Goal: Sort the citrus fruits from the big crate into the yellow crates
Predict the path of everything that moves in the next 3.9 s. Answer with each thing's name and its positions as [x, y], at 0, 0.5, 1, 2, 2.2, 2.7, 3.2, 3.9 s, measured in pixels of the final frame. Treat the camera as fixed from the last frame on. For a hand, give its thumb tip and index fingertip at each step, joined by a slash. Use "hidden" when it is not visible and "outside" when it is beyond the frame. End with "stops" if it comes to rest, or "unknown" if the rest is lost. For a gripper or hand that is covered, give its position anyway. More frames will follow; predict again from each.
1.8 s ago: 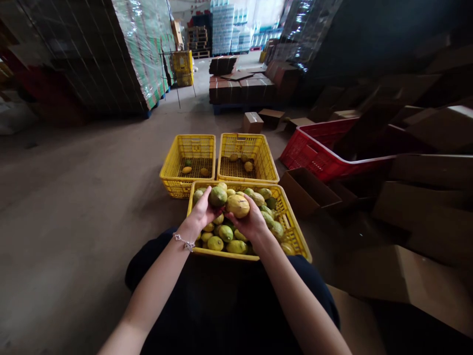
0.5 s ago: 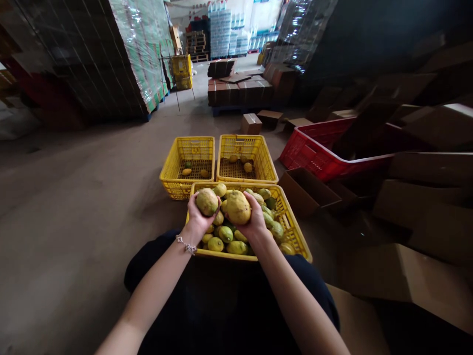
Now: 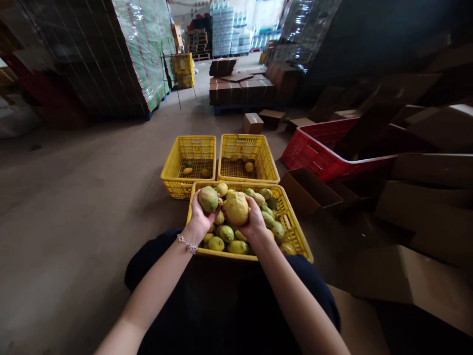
green lemon: [208, 199] [207, 200] [212, 201] [212, 198] [212, 199] [210, 198] [214, 202] [215, 210]
left hand: [201, 189]/[209, 188] [199, 190]/[206, 187] [205, 192]/[215, 188] [203, 184]/[216, 184] [205, 186]/[217, 187] [206, 186]/[214, 185] [209, 194]/[216, 188] [213, 193]/[224, 201]
right hand: [241, 196]/[238, 195] [247, 200]/[244, 196] [244, 200]/[239, 195] [249, 196]/[243, 195] [246, 198]/[241, 195] [248, 194]/[245, 194] [247, 196]/[246, 196] [247, 197]/[235, 207]

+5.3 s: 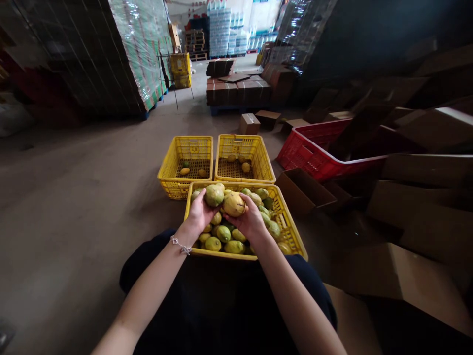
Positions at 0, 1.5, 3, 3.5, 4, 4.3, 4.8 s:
green lemon: [214, 195] [207, 199] [206, 199] [202, 195] [207, 195] stops
large scarred yellow lemon: [234, 204] [236, 209] [234, 204] [241, 200] stops
left hand: [206, 189]/[213, 183] [199, 190]/[207, 187] [199, 185]/[209, 185] [194, 184]/[201, 174] [200, 186]/[202, 176] [203, 181]/[205, 175] [203, 181]/[205, 178]
right hand: [237, 194]/[233, 195] [239, 198]/[236, 195] [241, 194]/[231, 193] [248, 192]/[237, 182] [253, 187]/[244, 177] [247, 187]/[241, 177] [247, 189]/[242, 180]

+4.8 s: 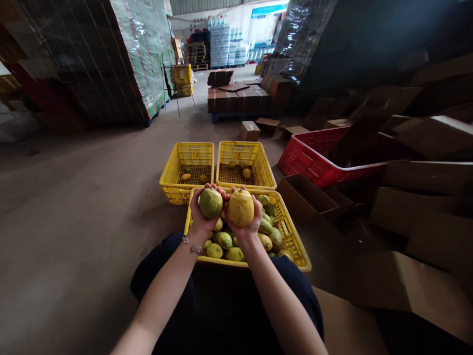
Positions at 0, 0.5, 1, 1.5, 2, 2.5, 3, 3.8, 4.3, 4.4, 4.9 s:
green lemon: [211, 203] [211, 221] [211, 212] [212, 202] [212, 201] [210, 242] [203, 175] [183, 169] stops
large scarred yellow lemon: [240, 207] [252, 228] [250, 219] [238, 203] [238, 204] [252, 205] [254, 207] [243, 202] [233, 163] [225, 163] [225, 163]
left hand: [204, 187]/[206, 184] [203, 189]/[203, 213] [204, 189]/[207, 199] [204, 196]/[210, 188] [201, 196]/[208, 189] [210, 231]/[209, 233] [196, 173]/[197, 176] [192, 238]/[191, 236] [195, 235]/[194, 234] [194, 233]/[194, 231] [193, 230]/[192, 227]
right hand: [247, 195]/[243, 187] [261, 213]/[252, 220] [253, 199]/[248, 201] [246, 198]/[235, 189] [246, 199]/[236, 193] [261, 200]/[256, 196] [266, 202]/[264, 201] [253, 175]/[255, 182] [226, 191]/[231, 192] [220, 195]/[223, 192] [215, 199]/[219, 189]

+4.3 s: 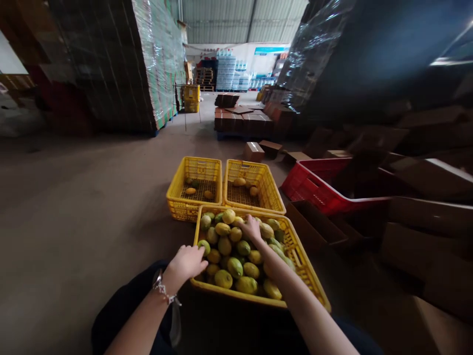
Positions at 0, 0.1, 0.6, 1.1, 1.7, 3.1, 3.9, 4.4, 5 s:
large smooth yellow lemon: [228, 216] [228, 216] [229, 214] [300, 230] [316, 238] [273, 242] [274, 251] [261, 243] [259, 236]
small yellow-green lemon: [238, 222] [238, 222] [238, 222] [238, 222] hidden [244, 223] [248, 240] [231, 241] [229, 236]
left hand: [206, 260]/[204, 258] [206, 258]/[204, 255] [205, 254]/[202, 250] [207, 261]/[203, 259] [249, 233]/[250, 226] [255, 231]/[241, 219] [253, 233]/[254, 234] [228, 223]/[233, 225] [225, 225]/[232, 226]
right hand: [238, 212]/[244, 214] [230, 215]/[234, 213] [225, 219]/[229, 209] [305, 213]/[297, 209] [322, 219]/[310, 218] [270, 229]/[264, 225] [275, 237]/[261, 237] [261, 220]/[255, 225] [260, 221]/[260, 224]

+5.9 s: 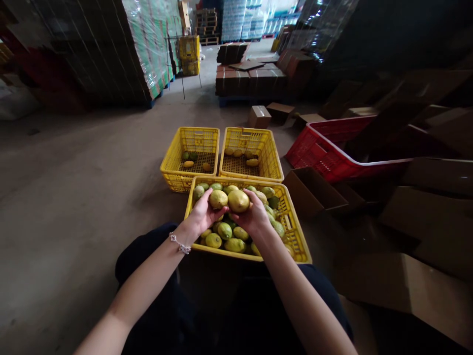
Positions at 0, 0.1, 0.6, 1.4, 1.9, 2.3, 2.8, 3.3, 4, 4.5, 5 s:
large smooth yellow lemon: [238, 201] [238, 201] [239, 199] [242, 194] [247, 187] [246, 187] [244, 187] [243, 187] [239, 190] [237, 195] [238, 200]
small yellow-green lemon: [218, 199] [218, 199] [219, 199] [220, 189] [222, 187] [222, 187] [222, 186] [222, 187] [218, 188] [212, 193] [212, 196]
left hand: [213, 189]/[222, 191] [213, 189]/[221, 190] [213, 190]/[227, 192] [228, 192]/[218, 180] [235, 201]/[223, 180] [233, 198]/[222, 177] [221, 183]/[219, 182] [216, 183]/[217, 185] [222, 188]/[220, 184] [210, 180]/[217, 188] [208, 183]/[215, 184]
right hand: [240, 189]/[235, 192] [239, 188]/[236, 191] [239, 188]/[234, 190] [239, 188]/[243, 179] [236, 196]/[253, 177] [236, 193]/[249, 174] [249, 182]/[246, 181] [249, 181]/[243, 183] [245, 181]/[242, 181] [241, 183]/[238, 186] [243, 184]/[237, 189]

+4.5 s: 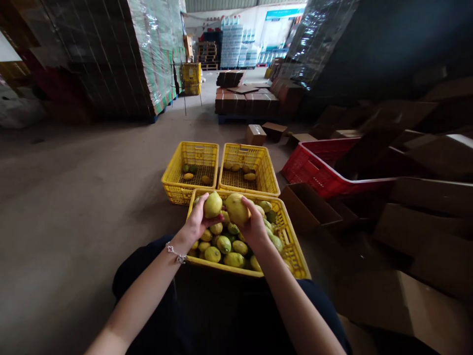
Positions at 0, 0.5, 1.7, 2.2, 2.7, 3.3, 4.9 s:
large smooth yellow lemon: [236, 208] [237, 213] [240, 218] [241, 217] [241, 217] [241, 218] [236, 218]
small yellow-green lemon: [213, 205] [213, 208] [204, 209] stops
left hand: [210, 192]/[218, 201] [209, 195]/[216, 196] [200, 198]/[205, 197] [201, 199]/[205, 197] [201, 196]/[203, 196] [201, 200]/[205, 198] [200, 194]/[204, 197]

